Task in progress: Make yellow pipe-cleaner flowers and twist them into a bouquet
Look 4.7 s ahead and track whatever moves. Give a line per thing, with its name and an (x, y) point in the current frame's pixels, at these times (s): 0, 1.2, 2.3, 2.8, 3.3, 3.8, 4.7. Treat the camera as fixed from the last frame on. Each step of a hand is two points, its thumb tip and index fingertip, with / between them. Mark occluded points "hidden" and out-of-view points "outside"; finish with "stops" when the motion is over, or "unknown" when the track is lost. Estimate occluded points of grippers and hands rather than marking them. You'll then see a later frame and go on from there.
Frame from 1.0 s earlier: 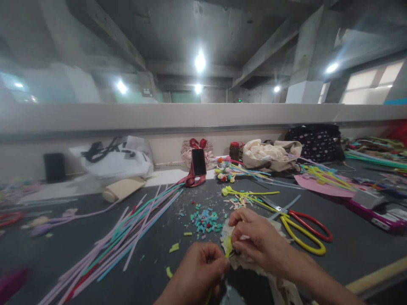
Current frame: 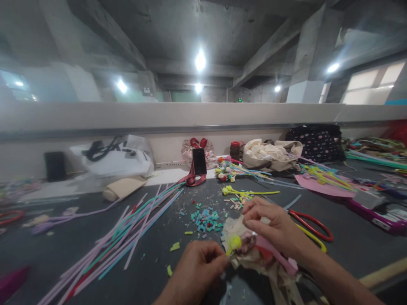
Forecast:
yellow pipe-cleaner flower with long stem: (227, 256) (230, 255) (216, 242) (218, 242) (206, 236) (209, 234) (218, 241)
left hand: (228, 260)/(226, 275) (229, 259)/(227, 276) (219, 236)/(221, 256) (220, 236)/(220, 257) (211, 230)/(216, 239) (212, 232)/(216, 239) (227, 248)/(219, 256)
right hand: (246, 222)/(249, 233) (237, 257)/(230, 253) (245, 212)/(247, 222) (234, 225)/(231, 228) (247, 209)/(252, 230) (223, 248)/(225, 253) (227, 248)/(224, 224)

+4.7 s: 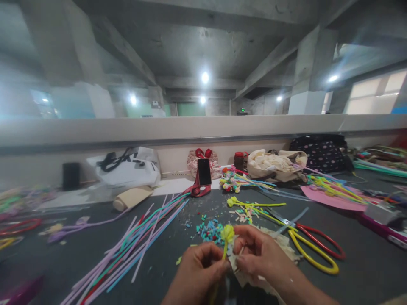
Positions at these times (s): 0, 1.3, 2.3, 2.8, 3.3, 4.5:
yellow pipe-cleaner flower with long stem: (225, 254) (232, 263) (238, 271) (238, 272) (230, 263) (200, 243)
left hand: (234, 262)/(225, 271) (240, 273)/(235, 286) (240, 281)/(239, 294) (239, 282)/(241, 296) (235, 264)/(234, 281) (207, 239)/(204, 254)
right hand: (234, 262)/(230, 237) (240, 265)/(232, 231) (243, 272)/(233, 252) (240, 262)/(239, 257) (251, 224)/(245, 224) (253, 233)/(269, 264)

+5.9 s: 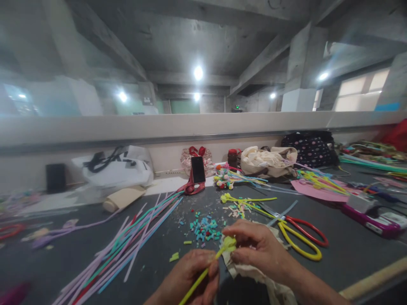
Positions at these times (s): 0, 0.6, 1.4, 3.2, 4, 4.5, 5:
yellow pipe-cleaner flower with long stem: (216, 258) (217, 260) (223, 262) (187, 237) (173, 238) (150, 246) (158, 247)
left hand: (219, 257)/(215, 278) (221, 258)/(217, 280) (223, 263)/(224, 284) (194, 233)/(188, 243) (182, 223)/(181, 230) (154, 220)/(154, 224) (167, 223)/(170, 226)
right hand: (232, 259)/(222, 239) (233, 257)/(225, 245) (240, 250)/(226, 232) unknown

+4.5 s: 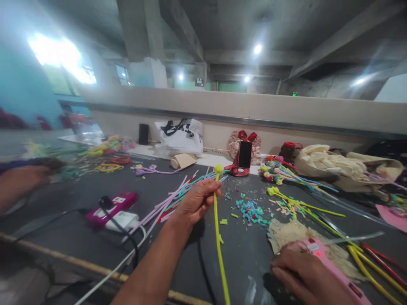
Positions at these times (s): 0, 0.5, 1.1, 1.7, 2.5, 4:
yellow pipe-cleaner flower with long stem: (215, 203) (220, 207) (228, 210) (318, 295) (319, 284) (273, 228)
pink hot glue gun: (323, 258) (323, 258) (321, 254) (312, 238) (383, 233) (362, 253)
left hand: (219, 185)/(219, 187) (229, 191)/(231, 195) (238, 198)/(238, 205) (314, 296)/outside (322, 288)/(315, 296) (275, 219)/(278, 227)
right hand: (273, 271)/(274, 283) (306, 225)/(295, 216) (337, 272)/(339, 277) (332, 258)/(323, 253) (375, 247)/(360, 240) (354, 256)/(341, 262)

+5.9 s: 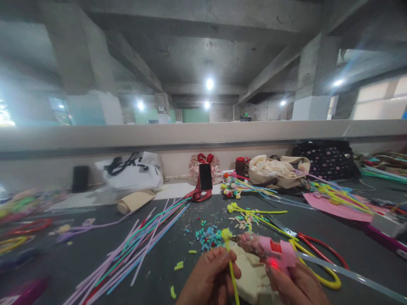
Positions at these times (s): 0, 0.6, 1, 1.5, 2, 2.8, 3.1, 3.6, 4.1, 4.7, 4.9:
yellow pipe-cleaner flower with long stem: (229, 254) (229, 254) (228, 255) (169, 246) (158, 252) (158, 252) (161, 250) (183, 260) (200, 264) (202, 267) (203, 269)
pink hot glue gun: hidden hidden hidden (268, 271) (253, 273) (264, 262) stops
short yellow pipe-cleaner piece: (179, 264) (179, 264) (179, 264) (179, 264) (179, 264) hidden hidden hidden (205, 260) (205, 267) (206, 270)
left hand: (232, 252)/(235, 262) (230, 250)/(234, 260) (230, 249)/(234, 258) (172, 222)/(177, 223) (164, 229)/(167, 228) (162, 231)/(167, 231) (165, 231)/(171, 232) (187, 245)/(191, 252) (204, 254)/(205, 271) (209, 266)/(209, 278) (209, 271)/(209, 284)

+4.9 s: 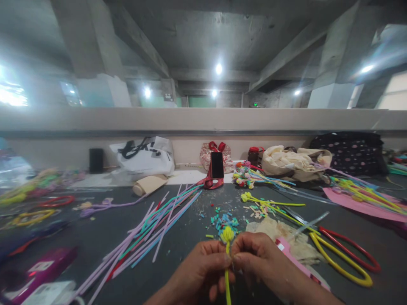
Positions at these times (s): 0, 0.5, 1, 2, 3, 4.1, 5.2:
yellow pipe-cleaner flower with long stem: (228, 254) (225, 252) (224, 248) (229, 255) (232, 262) (222, 248) (236, 263)
short yellow pipe-cleaner piece: (231, 256) (230, 253) (230, 248) hidden hidden hidden hidden
left hand: (235, 257)/(234, 269) (231, 252)/(232, 260) (230, 247)/(230, 259) (228, 253)/(234, 268) (235, 261)/(237, 275) (225, 249)/(223, 264) (239, 263)/(240, 281)
right hand: (231, 258)/(233, 266) (232, 251)/(233, 260) (233, 249)/(232, 249) (243, 234)/(247, 244) (246, 240)/(245, 250) (256, 224)/(254, 235) (246, 246)/(240, 236)

